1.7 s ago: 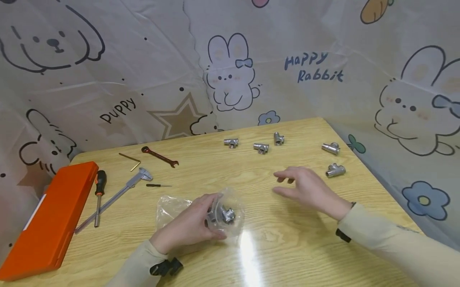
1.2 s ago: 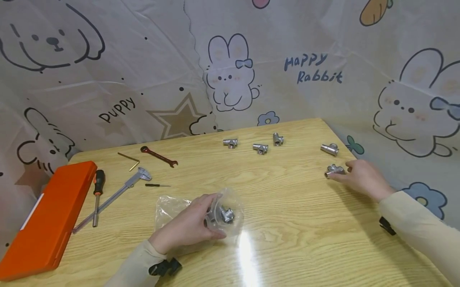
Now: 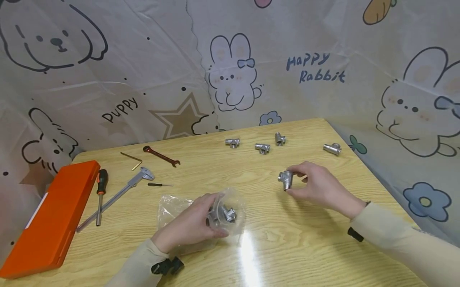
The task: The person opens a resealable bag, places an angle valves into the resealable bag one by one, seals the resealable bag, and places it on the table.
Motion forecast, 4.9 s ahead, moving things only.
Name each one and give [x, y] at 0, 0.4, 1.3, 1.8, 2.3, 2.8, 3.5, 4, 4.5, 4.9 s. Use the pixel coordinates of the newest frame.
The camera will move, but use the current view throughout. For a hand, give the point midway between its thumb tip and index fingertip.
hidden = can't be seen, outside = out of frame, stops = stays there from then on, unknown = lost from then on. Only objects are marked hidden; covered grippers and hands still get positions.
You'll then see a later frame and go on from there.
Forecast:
chrome angle valve: [286, 179] [243, 201] [225, 211] hidden hidden hidden hidden hidden hidden hidden
chrome angle valve: [333, 148] [333, 148] [333, 148] [333, 148] [333, 148] [329, 146] [326, 144] [317, 149] [264, 187] [230, 209]
right hand: [286, 180] [245, 202] [216, 217] [277, 174] [331, 155] [327, 147] [323, 151] [314, 150] [265, 189] [232, 210]

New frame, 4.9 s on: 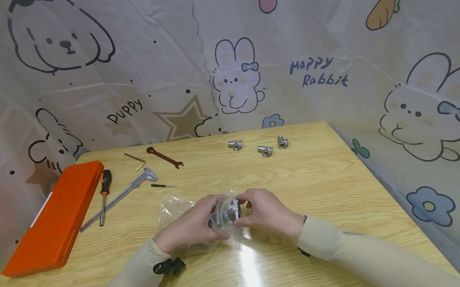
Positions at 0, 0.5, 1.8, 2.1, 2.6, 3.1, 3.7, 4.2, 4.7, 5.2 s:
chrome angle valve: [266, 151] [266, 151] [266, 151] [266, 151] [266, 151] [266, 157] [266, 181] [261, 206] [238, 214] [223, 218]
right hand: [235, 211] [239, 216] [264, 169] [276, 144] [266, 147] [265, 160] [265, 183] [259, 207] [238, 215] [225, 220]

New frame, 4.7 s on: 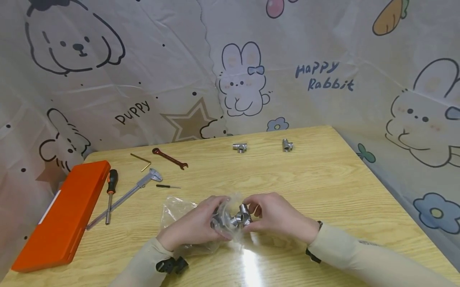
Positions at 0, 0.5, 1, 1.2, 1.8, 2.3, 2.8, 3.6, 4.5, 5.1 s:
chrome angle valve: [244, 215] [228, 219] [224, 218] [227, 219] hidden hidden hidden hidden hidden hidden
chrome angle valve: [287, 145] [287, 145] [287, 145] [287, 145] [287, 145] hidden hidden [272, 148] [230, 216] [227, 217]
right hand: [243, 216] [230, 221] [228, 225] [234, 218] [288, 149] [282, 144] [277, 142] [270, 152] [231, 215] [226, 220]

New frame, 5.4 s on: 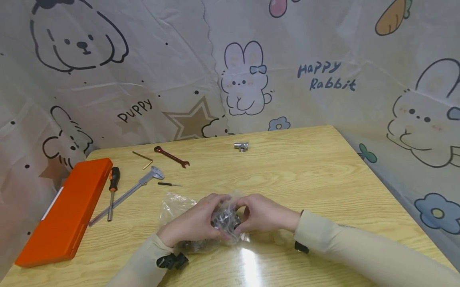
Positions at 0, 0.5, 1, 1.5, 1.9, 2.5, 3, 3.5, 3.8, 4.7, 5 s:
chrome angle valve: [242, 146] [242, 146] [242, 146] [242, 146] [242, 146] [242, 146] [246, 145] [266, 146] [277, 150] [247, 214] [237, 218]
right hand: [231, 221] [225, 217] [224, 217] [232, 212] [256, 155] [239, 142] [247, 146] [265, 147] [276, 151] [248, 213] [233, 220]

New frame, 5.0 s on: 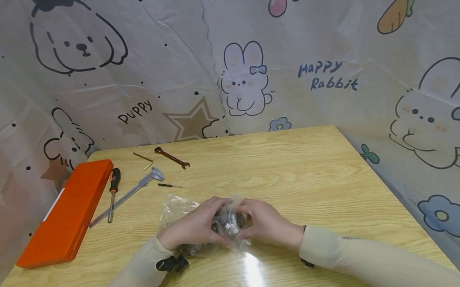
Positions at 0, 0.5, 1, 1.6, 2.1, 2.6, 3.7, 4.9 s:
clear resealable plastic bag: [203, 224] [203, 225] [207, 225] [206, 227] [206, 229] [206, 229] [223, 215] [238, 198]
left hand: [231, 219] [232, 219] [232, 217] [232, 216] [238, 194] [241, 200] [221, 169] [207, 162]
right hand: [232, 222] [223, 226] [251, 226] [240, 248] [242, 246] [239, 246] [270, 210] [278, 169]

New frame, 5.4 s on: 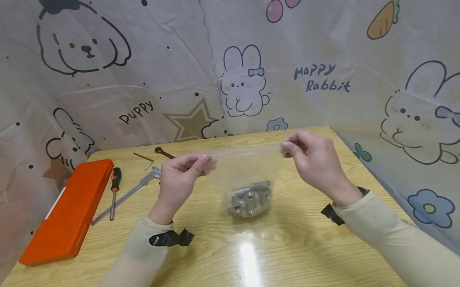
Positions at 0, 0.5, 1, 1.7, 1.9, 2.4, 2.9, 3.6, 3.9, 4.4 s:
left hand: [210, 159] [214, 161] [212, 159] [214, 158] [214, 158] [214, 158] [215, 158] [218, 160] stops
right hand: [281, 147] [279, 149] [273, 151] [282, 150] [282, 150] [282, 151] [281, 151] [232, 155] [228, 161] [228, 160]

